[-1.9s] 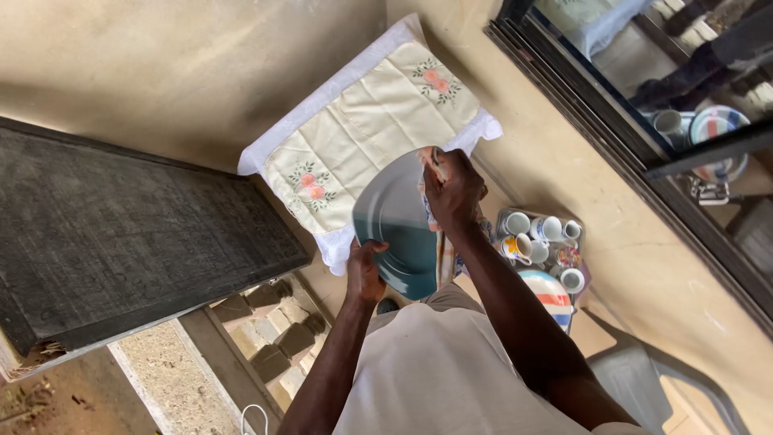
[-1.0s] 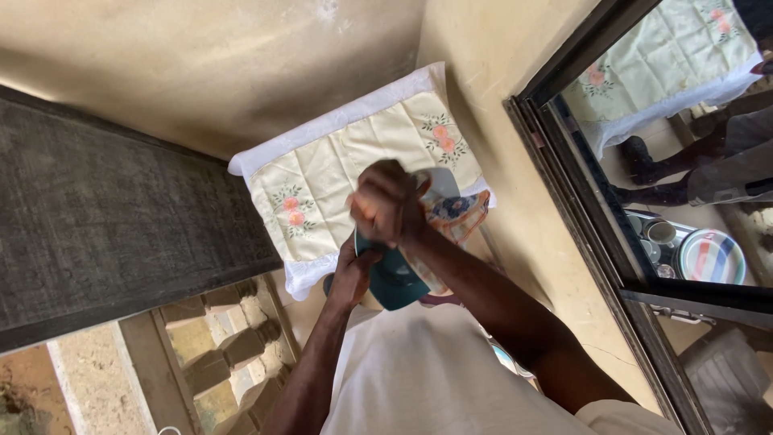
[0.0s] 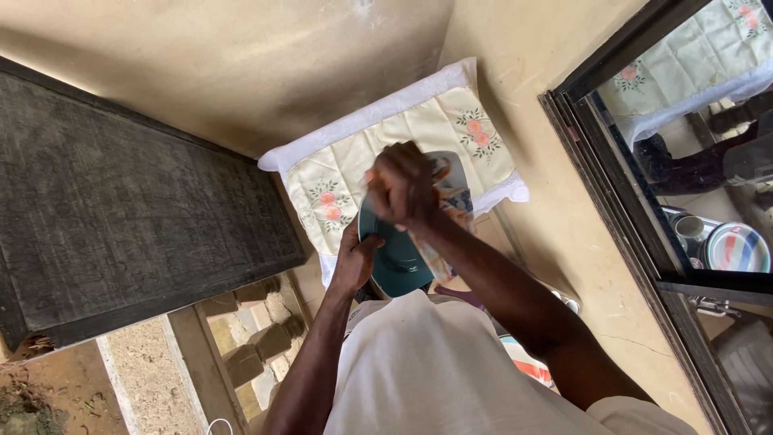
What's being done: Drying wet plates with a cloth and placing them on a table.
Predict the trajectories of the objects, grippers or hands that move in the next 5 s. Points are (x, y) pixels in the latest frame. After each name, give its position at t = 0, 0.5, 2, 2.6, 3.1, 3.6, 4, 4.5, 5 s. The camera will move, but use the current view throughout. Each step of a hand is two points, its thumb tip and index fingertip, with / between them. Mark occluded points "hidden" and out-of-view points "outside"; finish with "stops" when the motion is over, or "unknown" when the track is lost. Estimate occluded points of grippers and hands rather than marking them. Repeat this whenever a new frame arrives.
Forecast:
teal and white plate: (411, 227) (386, 222) (397, 224) (396, 227) (397, 219) (396, 220) (396, 227) (374, 212) (363, 207)
orange and blue patterned cloth: (442, 211) (426, 214) (429, 197) (435, 195) (436, 187) (444, 177) (419, 159) (419, 176) (370, 173)
left hand: (379, 242)/(388, 225) (362, 246)/(365, 238) (364, 244)/(370, 224) (354, 253)/(363, 241) (363, 240)/(367, 221) (337, 235)/(374, 220) (370, 250)/(372, 226) (349, 254)/(350, 240) (348, 241)/(349, 225)
right hand: (372, 173)/(387, 182) (404, 126)/(411, 144) (341, 186)/(344, 182) (340, 178)/(349, 177) (342, 167)/(353, 167) (376, 135)/(387, 150) (341, 174)/(361, 176) (399, 123)/(411, 133) (407, 82)/(394, 99)

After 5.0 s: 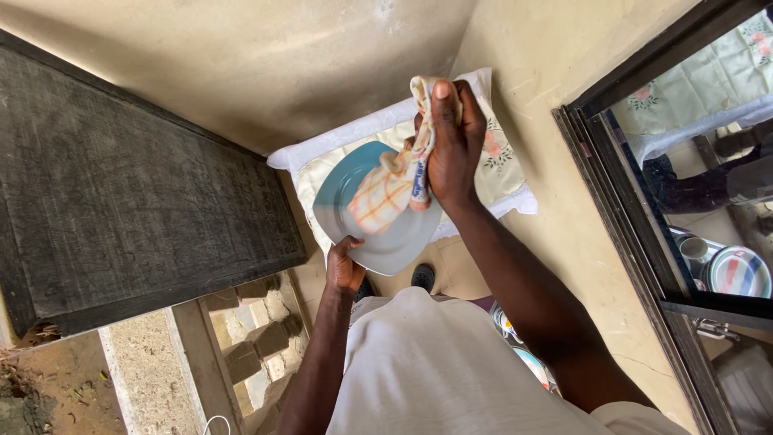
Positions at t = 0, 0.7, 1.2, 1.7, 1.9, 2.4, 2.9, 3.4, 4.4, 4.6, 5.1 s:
teal and white plate: (376, 208) (381, 213) (368, 210) (386, 184) (410, 173) (403, 181) (401, 180) (400, 200) (400, 217) (412, 228) (392, 234)
orange and blue patterned cloth: (396, 175) (405, 188) (387, 245) (434, 189) (490, 169) (493, 167) (372, 231) (374, 213) (434, 167) (403, 173) (385, 185)
left hand: (358, 241)/(360, 225) (347, 224)/(365, 217) (320, 217)/(343, 209) (333, 198)/(353, 183) (348, 197)/(339, 182) (347, 202)/(354, 185) (366, 223)/(371, 211) (366, 229)/(375, 223) (357, 234)/(364, 220) (373, 228)/(389, 220) (362, 225)/(376, 234)
right hand: (442, 88)/(426, 104) (414, 204)/(408, 186) (390, 291)/(384, 251) (401, 211)/(408, 175) (454, 180)/(465, 142) (461, 170)/(472, 158) (374, 235)/(385, 212) (363, 230)/(370, 207) (410, 149)/(414, 141) (386, 177)/(395, 157) (368, 188)/(372, 166)

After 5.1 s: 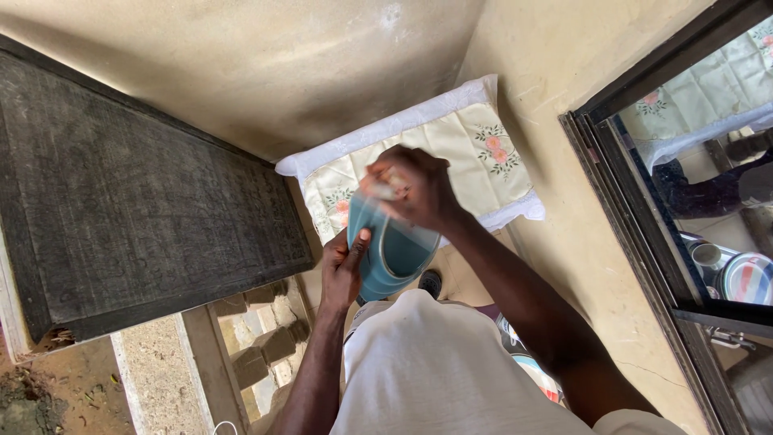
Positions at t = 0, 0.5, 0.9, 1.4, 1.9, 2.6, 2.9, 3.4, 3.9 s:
teal and white plate: (394, 239) (399, 228) (416, 242) (390, 215) (382, 211) (377, 219) (384, 228) (369, 213) (365, 233)
orange and blue patterned cloth: (386, 191) (438, 177) (404, 183) (437, 182) (394, 230) (393, 242) (399, 198) (420, 233) (438, 262)
left hand: (364, 231)/(378, 240) (338, 248)/(366, 251) (394, 251)/(404, 254) (364, 246)/(367, 238) (366, 246)/(367, 231) (362, 254)/(362, 240) (379, 257)/(383, 248) (384, 272)/(384, 242) (324, 236)/(303, 211)
right hand: (370, 194)/(373, 173) (416, 157)/(424, 152) (384, 192)/(398, 171) (426, 167)/(438, 164) (394, 237)/(398, 221) (394, 246)/(389, 231) (397, 204)/(402, 190) (370, 242)/(385, 205) (419, 219)/(415, 219)

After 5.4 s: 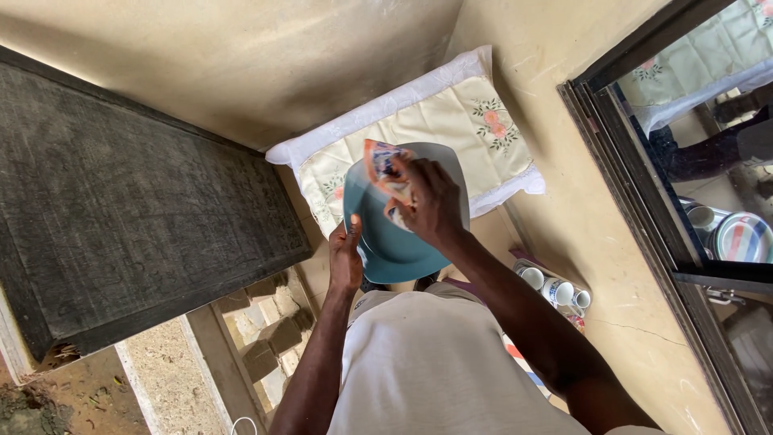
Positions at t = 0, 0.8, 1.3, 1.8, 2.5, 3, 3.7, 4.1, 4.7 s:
teal and white plate: (405, 214) (413, 202) (403, 204) (401, 201) (420, 222) (378, 191) (406, 203) (395, 201) (402, 205)
orange and blue patterned cloth: (389, 175) (380, 213) (423, 171) (404, 239) (375, 193) (420, 214) (408, 167) (418, 228) (373, 245)
left hand: (354, 217)/(370, 231) (351, 206)/(373, 222) (343, 208)/(367, 207) (338, 210)/(365, 210) (362, 216)/(385, 224) (321, 208)/(348, 209) (342, 207)/(368, 203) (333, 210)/(358, 203) (337, 215)/(359, 235)
right hand: (396, 200)/(398, 167) (387, 227)/(372, 212) (419, 177)/(418, 154) (401, 247)/(392, 233) (373, 193)/(363, 174) (415, 221)/(416, 198) (401, 168)/(401, 149) (417, 230)/(406, 214) (372, 253)/(360, 233)

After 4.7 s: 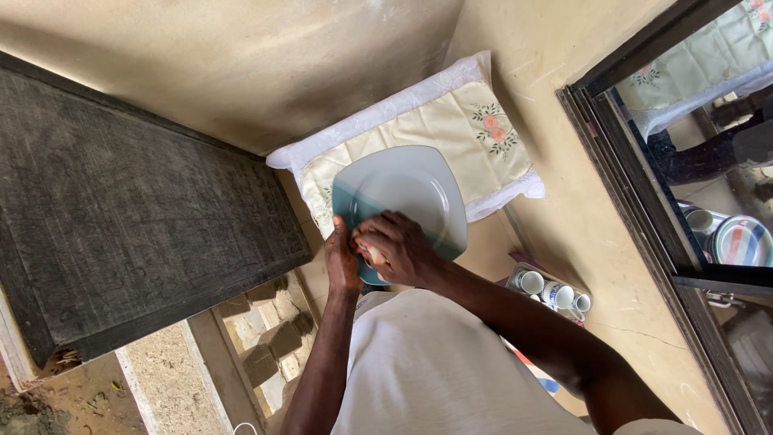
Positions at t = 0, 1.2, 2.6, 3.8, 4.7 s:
teal and white plate: (400, 213) (370, 192) (347, 161) (349, 162) (352, 140)
orange and blue patterned cloth: (372, 253) (433, 190) (397, 166) (395, 165) (409, 182)
left hand: (336, 224)/(358, 243) (334, 208)/(339, 218) (326, 186)/(311, 177) (326, 188)/(312, 181) (346, 205)/(334, 201)
right hand: (372, 261)/(360, 241) (406, 178)/(419, 171) (375, 154)/(385, 147) (375, 157)/(386, 150) (398, 166)/(403, 164)

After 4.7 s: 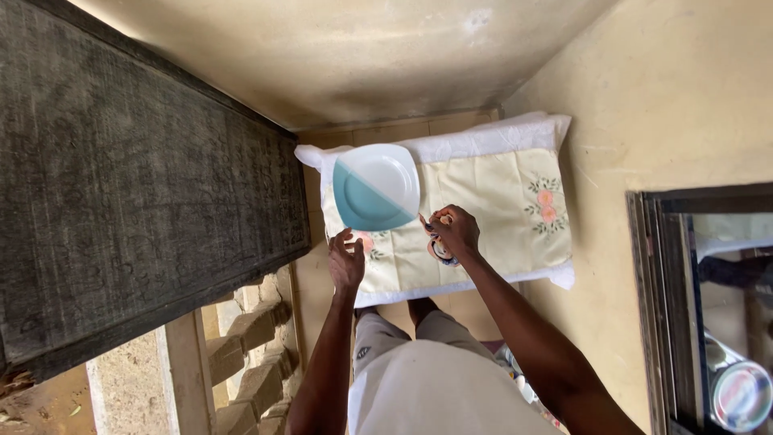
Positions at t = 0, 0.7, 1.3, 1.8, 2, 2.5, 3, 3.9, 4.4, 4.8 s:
orange and blue patterned cloth: (437, 242) (438, 300) (485, 304) (530, 321) (524, 327) (491, 362) outside outside outside outside
left hand: (360, 240)/(349, 229) (367, 268)/(365, 254) (484, 289)/(482, 277) (529, 294)/(522, 288) (519, 298)/(517, 291) (505, 335)/(499, 328) (505, 418)/(501, 403) outside outside outside
right hand: (432, 221)/(438, 219) (441, 274)/(441, 271) (486, 277)/(484, 276) (542, 296)/(536, 288) (532, 312)/(534, 286) (492, 346)/(509, 326) (502, 428)/(516, 419) outside outside outside

